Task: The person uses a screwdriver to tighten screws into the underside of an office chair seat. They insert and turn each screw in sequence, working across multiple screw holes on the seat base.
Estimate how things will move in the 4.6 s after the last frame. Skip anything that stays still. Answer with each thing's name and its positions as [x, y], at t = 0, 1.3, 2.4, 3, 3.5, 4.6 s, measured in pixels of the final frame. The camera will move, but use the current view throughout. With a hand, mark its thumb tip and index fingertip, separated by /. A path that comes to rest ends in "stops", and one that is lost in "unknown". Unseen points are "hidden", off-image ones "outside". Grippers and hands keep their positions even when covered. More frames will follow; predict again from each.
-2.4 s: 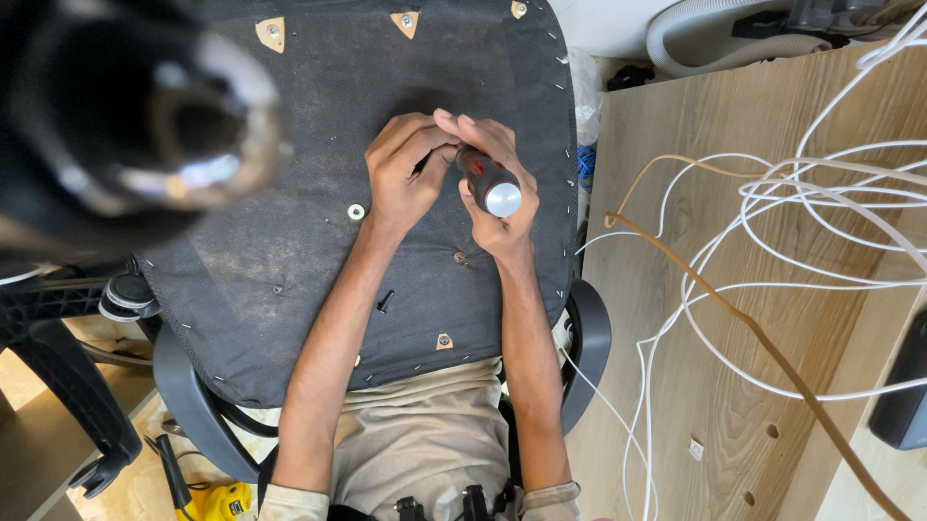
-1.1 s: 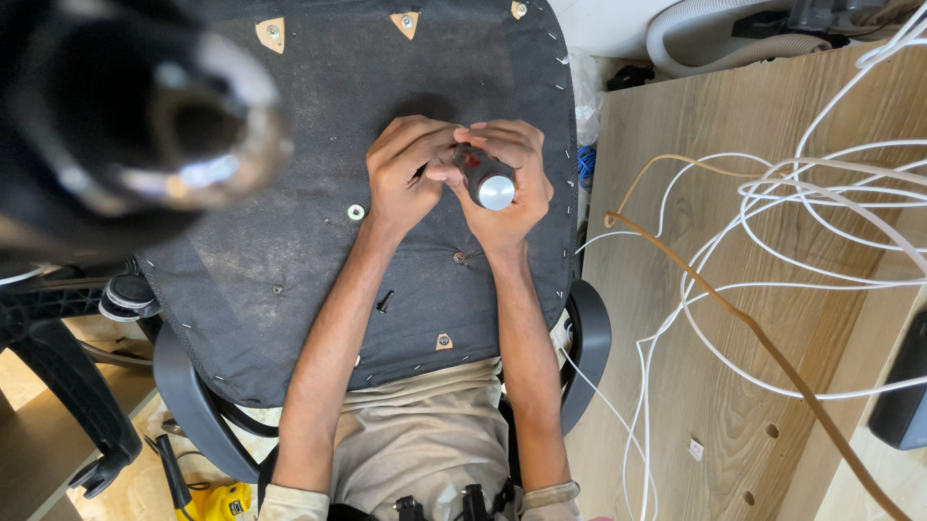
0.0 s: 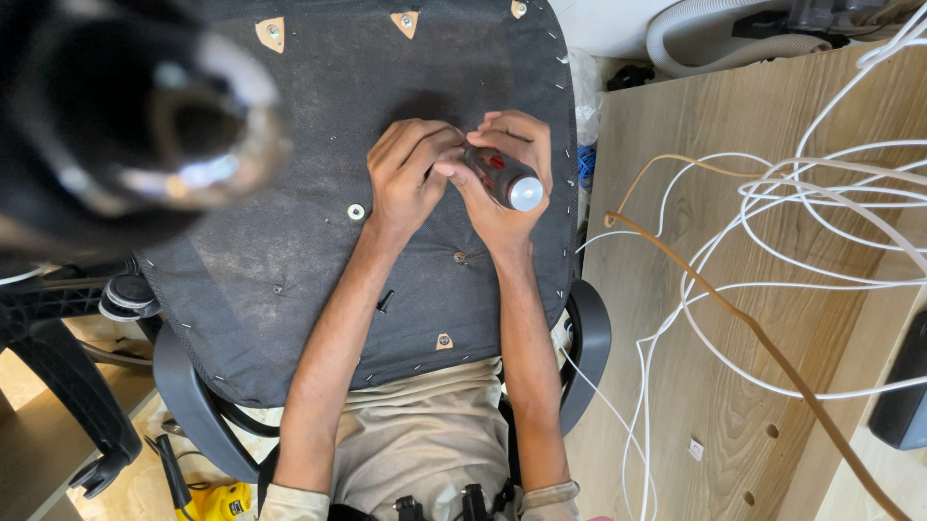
black and red screwdriver with silver cap: [500, 175] [478, 173] [483, 168] [477, 172] [485, 167] [491, 177]
left hand: [460, 144]/[453, 139] [440, 141]/[452, 135] [446, 140]/[453, 135] [436, 152]/[452, 130] [457, 145]/[450, 138] [461, 145]/[454, 147]
right hand: [432, 169]/[475, 137] [438, 173]/[458, 135] [449, 162]/[468, 124] [466, 162]/[471, 125] [438, 164]/[470, 126] [431, 166]/[484, 143]

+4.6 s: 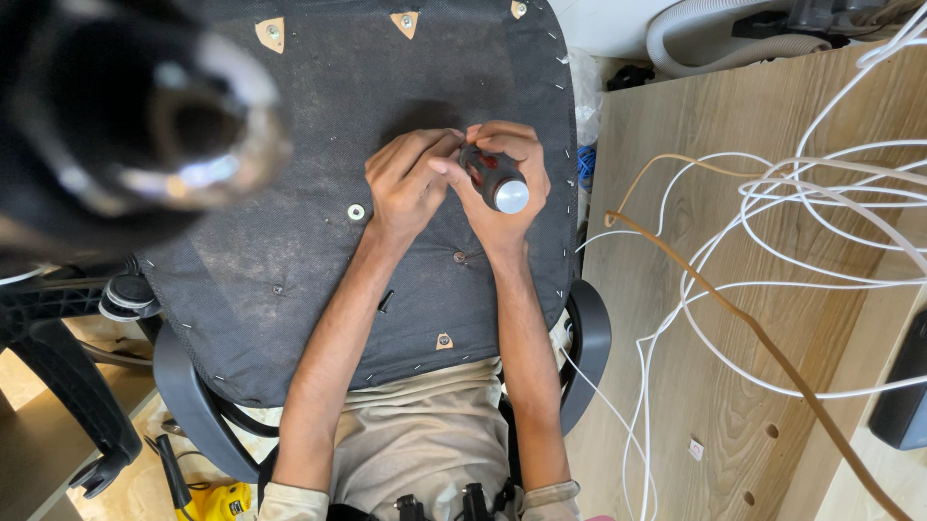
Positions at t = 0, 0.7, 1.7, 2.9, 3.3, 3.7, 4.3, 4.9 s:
black and red screwdriver with silver cap: [491, 177] [474, 167] [478, 178] [478, 177] [497, 165] [481, 171] [477, 181] [464, 175]
left hand: [460, 144]/[453, 147] [445, 140]/[453, 133] [450, 144]/[456, 135] [437, 148]/[455, 140] [464, 142]/[457, 135] [447, 140]/[457, 133] [457, 144]/[450, 140] [445, 141]/[450, 136]
right hand: [430, 165]/[483, 143] [442, 154]/[472, 135] [440, 163]/[468, 141] [444, 164]/[465, 137] [437, 162]/[489, 137] [449, 172]/[464, 129] [434, 169]/[475, 149] [454, 165]/[460, 133]

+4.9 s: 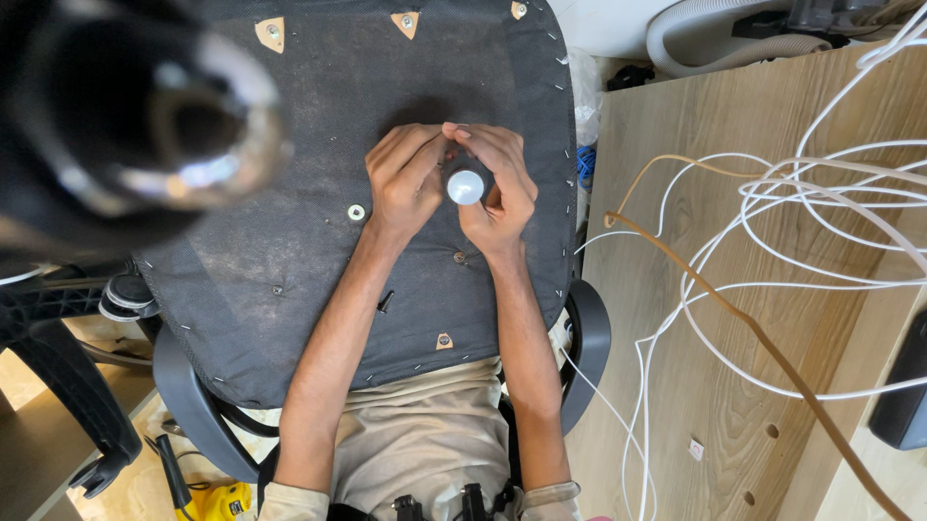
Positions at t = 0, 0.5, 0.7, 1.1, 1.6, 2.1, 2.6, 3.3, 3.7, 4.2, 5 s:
black and red screwdriver with silver cap: [463, 177] [490, 171] [498, 175] [481, 194] [474, 182] [472, 184] [469, 187] [476, 181] [472, 190] [482, 159] [480, 173]
left hand: [444, 142]/[450, 138] [443, 148]/[457, 140] [457, 146]/[456, 142] [463, 150]/[459, 148] [440, 146]/[456, 140] [453, 146]/[452, 140] [441, 149]/[456, 145] [450, 143]/[455, 134] [454, 153]/[453, 128] [441, 139]/[453, 128] [438, 141]/[456, 137]
right hand: [454, 166]/[459, 135] [443, 161]/[467, 137] [438, 163]/[483, 143] [423, 165]/[464, 141] [449, 167]/[468, 135] [424, 172]/[463, 144] [461, 184]/[470, 125] [438, 166]/[455, 137] [427, 168]/[469, 160] [450, 159]/[463, 124] [442, 167]/[459, 116]

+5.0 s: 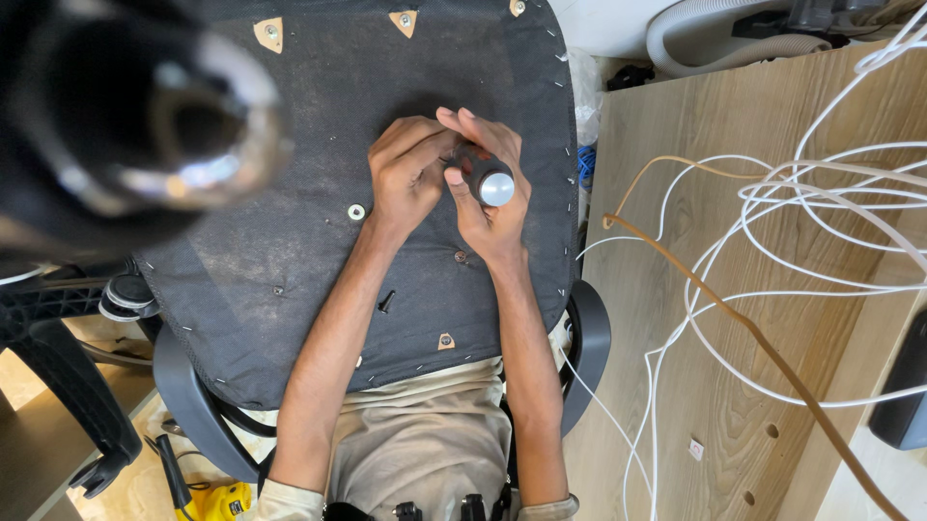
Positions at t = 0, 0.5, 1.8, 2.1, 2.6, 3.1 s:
right hand: [444, 167]/[462, 116] [440, 161]/[486, 143] [433, 161]/[471, 140] [435, 164]/[456, 132] [433, 168]/[478, 150] [434, 171]/[469, 142]

